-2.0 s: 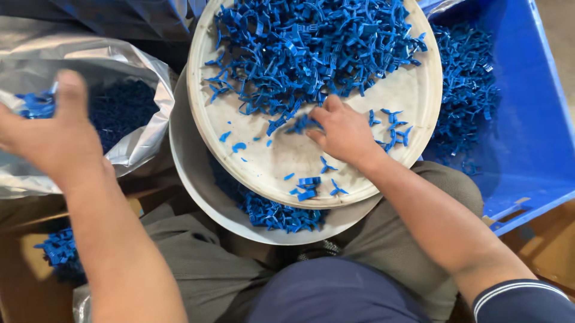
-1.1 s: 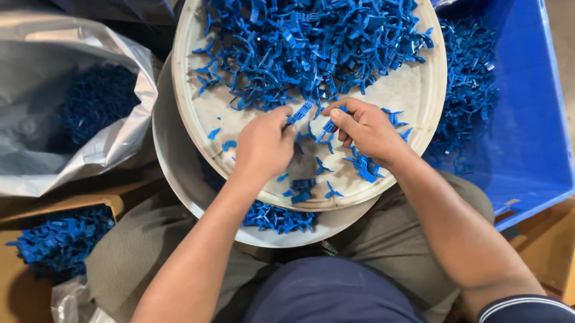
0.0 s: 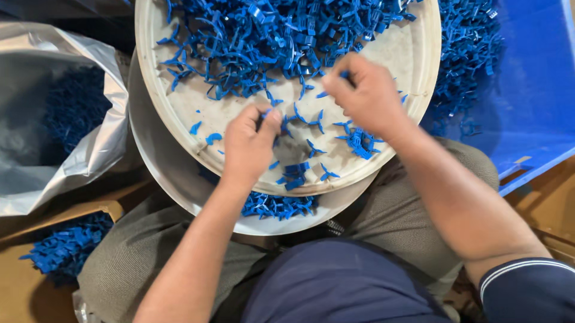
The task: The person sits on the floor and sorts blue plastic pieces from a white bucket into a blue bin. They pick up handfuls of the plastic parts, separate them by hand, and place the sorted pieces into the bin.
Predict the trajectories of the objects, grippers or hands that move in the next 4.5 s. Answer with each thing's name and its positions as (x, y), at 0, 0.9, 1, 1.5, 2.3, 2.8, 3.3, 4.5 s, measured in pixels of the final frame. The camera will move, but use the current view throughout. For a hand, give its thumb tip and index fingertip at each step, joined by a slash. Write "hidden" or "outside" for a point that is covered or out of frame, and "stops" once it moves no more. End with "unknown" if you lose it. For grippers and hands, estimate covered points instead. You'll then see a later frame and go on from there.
blue plastic clip: hidden (292, 139) (287, 141) (287, 134) (287, 122) hidden hidden hidden
blue plastic clip: hidden hidden hidden hidden (299, 108) (288, 121) stops
left hand: (280, 114)/(278, 118) (292, 139)/(283, 133) (293, 145)/(285, 140) (264, 146)/(263, 139) (275, 132)/(280, 118) (283, 131)/(287, 112) (285, 124)/(282, 115) (273, 123)/(285, 115)
right hand: (317, 90)/(325, 90) (317, 136)/(319, 124) (317, 127)/(315, 113) (293, 137)/(295, 126) (312, 116)/(302, 100) (296, 121)/(291, 118) (297, 119)/(291, 115) (289, 129)/(285, 111)

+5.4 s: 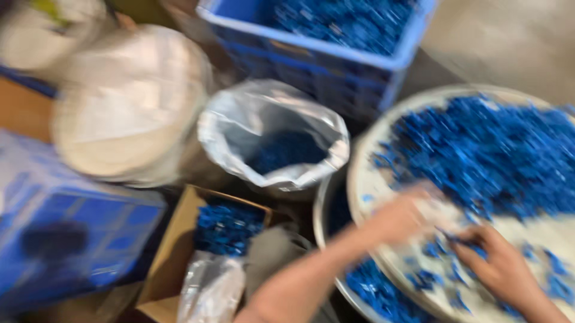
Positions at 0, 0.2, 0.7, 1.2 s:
left hand: (425, 221)/(435, 203) (456, 236)/(445, 233) (422, 193)/(426, 194) (433, 202)/(424, 205)
right hand: (460, 250)/(462, 238) (461, 239)/(464, 224) (448, 227)/(446, 212) (416, 255)/(414, 237)

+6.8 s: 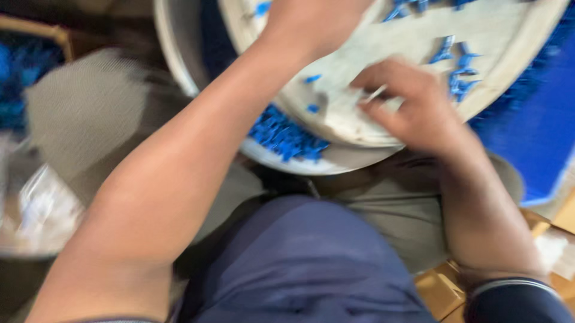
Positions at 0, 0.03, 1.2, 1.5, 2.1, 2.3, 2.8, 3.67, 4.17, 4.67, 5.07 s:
small bunch of blue plastic clips: (458, 70) (458, 70) (367, 118) (315, 160) hidden hidden hidden hidden hidden hidden hidden
blue plastic clip: hidden hidden hidden hidden hidden hidden hidden (399, 48) (381, 54) (389, 55) hidden
blue plastic clip: hidden hidden hidden hidden hidden hidden hidden hidden hidden (361, 26) (362, 44)
right hand: (351, 110)/(346, 93) (377, 97)/(376, 79) (361, 142)/(356, 112) (323, 188)/(309, 159) (426, 45)/(447, 13) (377, 24)/outside (330, 56)/(325, 29) (385, 35)/(395, 20) (404, 53)/(392, 61) (403, 57)/(409, 56) (379, 69)/(380, 54)

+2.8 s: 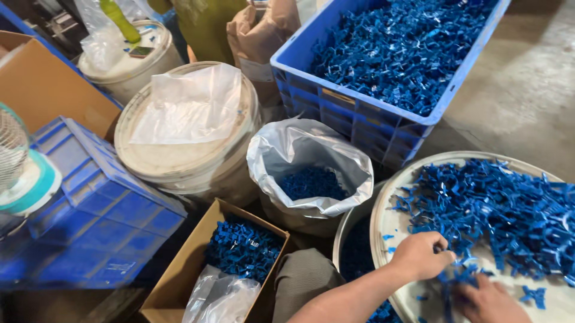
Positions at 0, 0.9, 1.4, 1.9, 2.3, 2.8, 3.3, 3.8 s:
blue plastic clip: hidden (526, 317) (499, 309) (512, 316) hidden hidden hidden hidden
blue plastic clip: hidden hidden hidden (480, 287) (483, 300) (488, 291) (494, 290) hidden
left hand: (453, 258)/(444, 251) (513, 317)/(500, 312) (493, 311)/(478, 319) (471, 287)/(469, 288) (483, 322)/(477, 297) (491, 301)/(490, 297) (489, 290)/(484, 292) (482, 277)/(474, 282)
right hand: (461, 307)/(455, 285) (506, 301)/(515, 294) (519, 313)/(512, 318) (526, 322)/outside (502, 322)/(502, 313) (497, 309)/(489, 293) outside outside

